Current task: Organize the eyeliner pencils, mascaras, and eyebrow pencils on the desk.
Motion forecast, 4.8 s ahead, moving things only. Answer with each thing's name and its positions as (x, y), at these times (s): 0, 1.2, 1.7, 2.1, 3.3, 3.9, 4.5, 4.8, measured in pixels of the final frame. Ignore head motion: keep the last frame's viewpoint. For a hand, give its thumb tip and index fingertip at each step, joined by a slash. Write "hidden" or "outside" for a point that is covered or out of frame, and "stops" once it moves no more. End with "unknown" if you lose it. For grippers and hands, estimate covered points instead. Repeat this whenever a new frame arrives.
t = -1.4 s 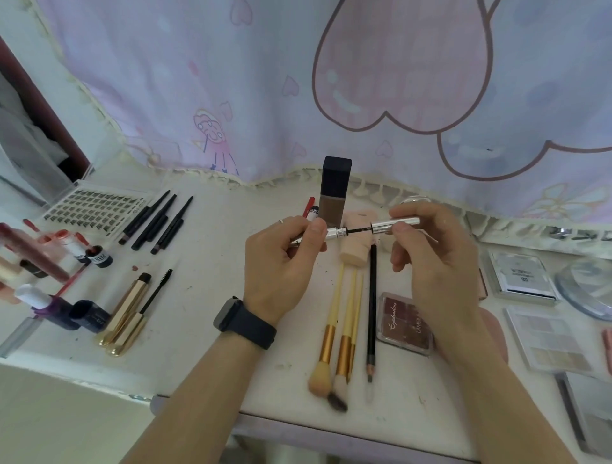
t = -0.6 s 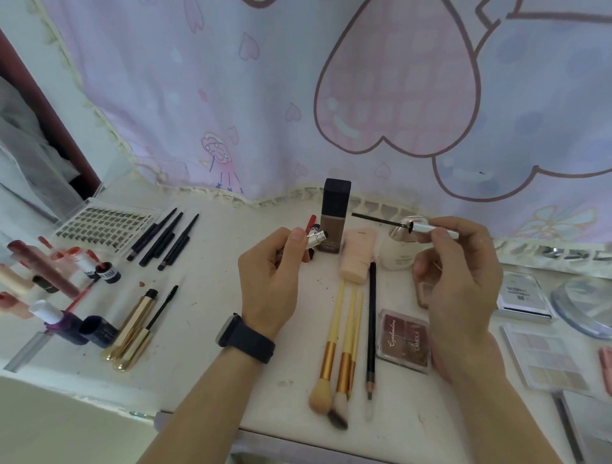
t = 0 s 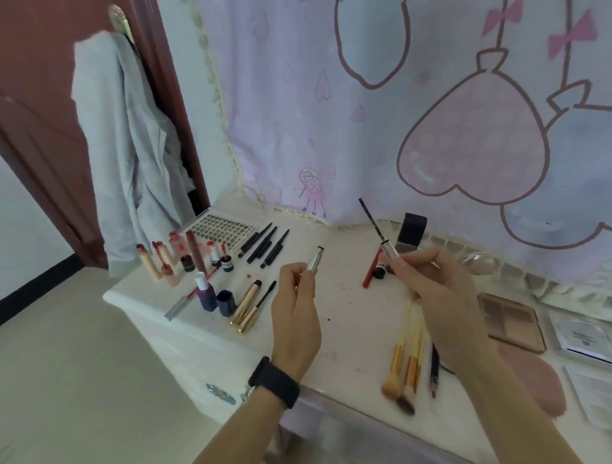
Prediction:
silver mascara tube: (315, 263) (273, 268) (283, 264) (303, 258) (278, 255) stops
mascara wand with silver handle: (386, 245) (296, 246) (289, 250) stops
red eyeliner pen: (371, 269) (371, 269) (371, 269) (371, 269) (371, 269) (371, 269) (372, 261) (351, 253)
left hand: (306, 271)/(316, 276) (265, 276)/(270, 275) (279, 272)/(279, 272) (300, 279)/(282, 269) (297, 288)/(290, 276) (332, 307)/(335, 302) (363, 274)/(355, 283) (335, 276)/(336, 275)
right hand: (396, 262)/(400, 263) (271, 264)/(286, 268) (287, 236)/(287, 257) (288, 251)/(294, 261) (325, 262)/(323, 253) (460, 417)/(457, 405) (458, 415)/(457, 409) (463, 420)/(462, 415)

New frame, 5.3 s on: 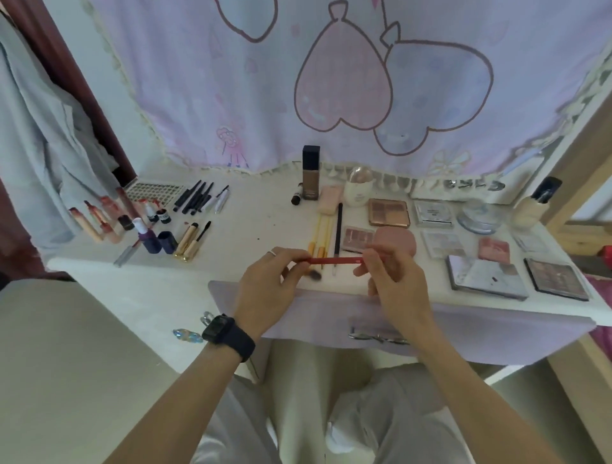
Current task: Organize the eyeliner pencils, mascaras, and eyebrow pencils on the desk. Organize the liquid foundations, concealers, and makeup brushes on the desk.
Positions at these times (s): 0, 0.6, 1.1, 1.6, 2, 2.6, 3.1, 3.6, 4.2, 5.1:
red eyeliner pen: (339, 260) (332, 273) (366, 216) (297, 194) (241, 191) (228, 200) stops
red eyeliner cap: (306, 260) (303, 279) (207, 242) (238, 228) (226, 226) (207, 223) (231, 219) (239, 202) (231, 204) (231, 203)
left hand: (304, 262)/(310, 255) (302, 278)/(303, 273) (210, 242)/(202, 236) (242, 219)/(240, 228) (218, 216)/(219, 223) (216, 215)/(216, 223) (243, 225)/(221, 221) (239, 225)/(236, 236) (239, 227)/(235, 238) (244, 228)/(240, 238)
right hand: (368, 249)/(364, 249) (352, 256)/(345, 266) (395, 215)/(387, 225) (310, 207)/(296, 213) (237, 197)/(241, 205) (225, 197)/(235, 205) (232, 207)/(230, 209) (241, 193)/(243, 196) (234, 196)/(236, 199) (361, 284)/(361, 274)

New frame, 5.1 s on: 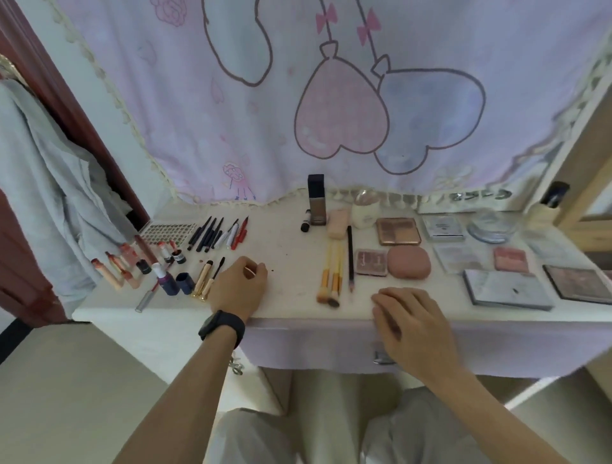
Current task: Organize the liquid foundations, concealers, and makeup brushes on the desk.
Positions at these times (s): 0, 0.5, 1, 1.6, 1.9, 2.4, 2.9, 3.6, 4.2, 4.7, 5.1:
small white and black lip gloss tube: (308, 217) (308, 217) (304, 219) (331, 280) (312, 300) (293, 293) (277, 299) (283, 279) (214, 239) (182, 254) (180, 260)
black lip gloss cap with applicator: (305, 226) (305, 226) (296, 224) (307, 282) (296, 287) (277, 297) (260, 301) (215, 297) (105, 312) (82, 305) (89, 297)
left hand: (260, 261)/(256, 271) (307, 227)/(294, 219) (300, 221)/(291, 228) (306, 285)/(313, 276) (294, 289)/(296, 297) (268, 273)/(265, 314) (255, 276)/(239, 321) (211, 278)/(195, 311) (93, 296)/(115, 318) (66, 292)/(94, 309) (72, 285)/(100, 302)
right hand: (381, 308)/(380, 298) (381, 310)/(378, 297) (381, 310)/(378, 296) (359, 269)/(350, 276) (316, 281)/(314, 302) (301, 281)/(291, 291) (270, 291)/(271, 295) (282, 286)/(271, 271) (207, 244)/(207, 246) (178, 261)/(177, 253) (179, 269)/(179, 259)

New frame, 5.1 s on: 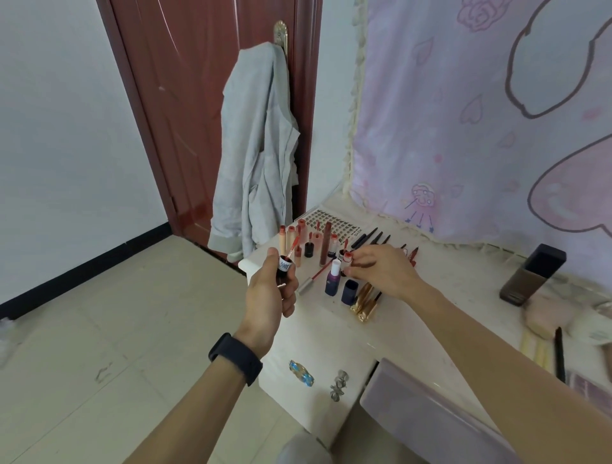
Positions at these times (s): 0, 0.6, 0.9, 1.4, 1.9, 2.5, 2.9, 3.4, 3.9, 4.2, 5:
black lip gloss cap with applicator: (283, 268) (379, 295) (390, 298) (367, 264) (358, 273) stops
brown foundation bottle: (521, 286) (521, 286) (521, 286) (521, 286) (521, 286) (521, 286) (521, 286) (521, 286) (523, 286) (523, 291) (553, 456)
square black foundation cap: (545, 260) (545, 260) (545, 260) (545, 260) (545, 260) (545, 260) (545, 260) (545, 260) (546, 263) (541, 265) outside
left hand: (275, 249)/(291, 278) (368, 264)/(387, 327) (369, 269)/(388, 327) (327, 334)/(326, 308) (319, 336)/(325, 308) (313, 349)/(322, 316) (437, 355)/(448, 335) (538, 322)/(515, 275) (557, 290)/(559, 250) (553, 292)/(539, 252) outside
right hand: (345, 272)/(345, 261) (386, 299)/(382, 292) (392, 303)/(393, 295) (362, 267)/(368, 259) (353, 273)/(359, 262) (451, 314)/(449, 307) outside outside outside outside outside

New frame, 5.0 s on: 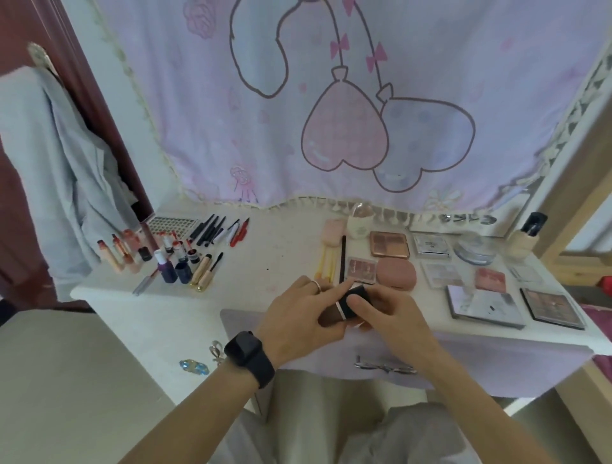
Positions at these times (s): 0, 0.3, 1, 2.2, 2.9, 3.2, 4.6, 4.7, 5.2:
brown foundation bottle: (330, 312) (329, 302) (328, 295) (276, 262) (270, 232) (269, 235) (270, 207) stops
square black foundation cap: (354, 301) (356, 289) (356, 284) (344, 251) (310, 233) (307, 227) (289, 214) stops
left hand: (346, 318)/(353, 271) (347, 308)/(332, 280) (343, 305)/(327, 272) (289, 256)/(282, 247) (289, 231)/(269, 224) (280, 243)/(269, 232) (277, 212)/(267, 199) (288, 218)/(282, 206) (360, 227)/(345, 201)
right hand: (350, 296)/(348, 293) (354, 281)/(348, 290) (356, 271)/(350, 284) (352, 253)/(343, 246) (307, 240)/(311, 224) (305, 235)/(309, 222) (315, 237)/(312, 225) (334, 262)/(330, 253) (376, 307)/(375, 296)

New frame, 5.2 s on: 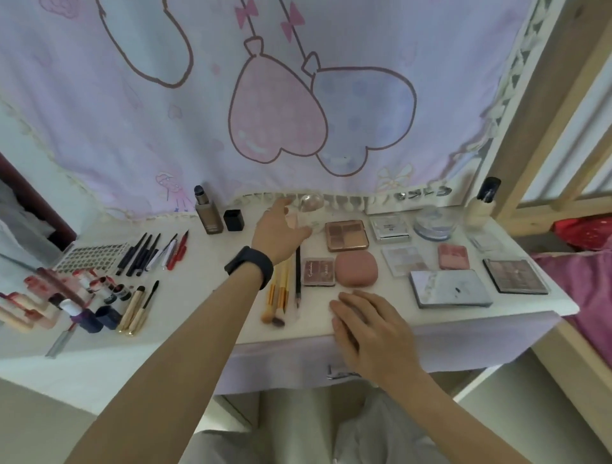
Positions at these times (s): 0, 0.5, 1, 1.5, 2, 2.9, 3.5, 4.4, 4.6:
rounded cream cosmetic bottle: (312, 218) (313, 217) (302, 272) (288, 310) (285, 319) (274, 315) (269, 316) (210, 252) (209, 242)
shiny domed bottle cap: (311, 201) (315, 202) (291, 251) (310, 298) (304, 313) (296, 311) (289, 313) (273, 253) (256, 240)
left hand: (311, 226)/(291, 198) (323, 209)/(309, 204) (303, 257)/(297, 246) (289, 291)/(296, 281) (258, 283)/(266, 313) (253, 271)/(258, 313) (248, 275)/(247, 317) (221, 255)/(208, 244) (217, 247)/(202, 233)
right hand: (340, 315)/(338, 301) (341, 319)/(340, 306) (336, 320)/(336, 308) (305, 286)/(303, 307) (295, 301)/(300, 325) (285, 300)/(287, 314) (289, 314)/(276, 297) (268, 252)/(269, 247) (249, 242)/(251, 236)

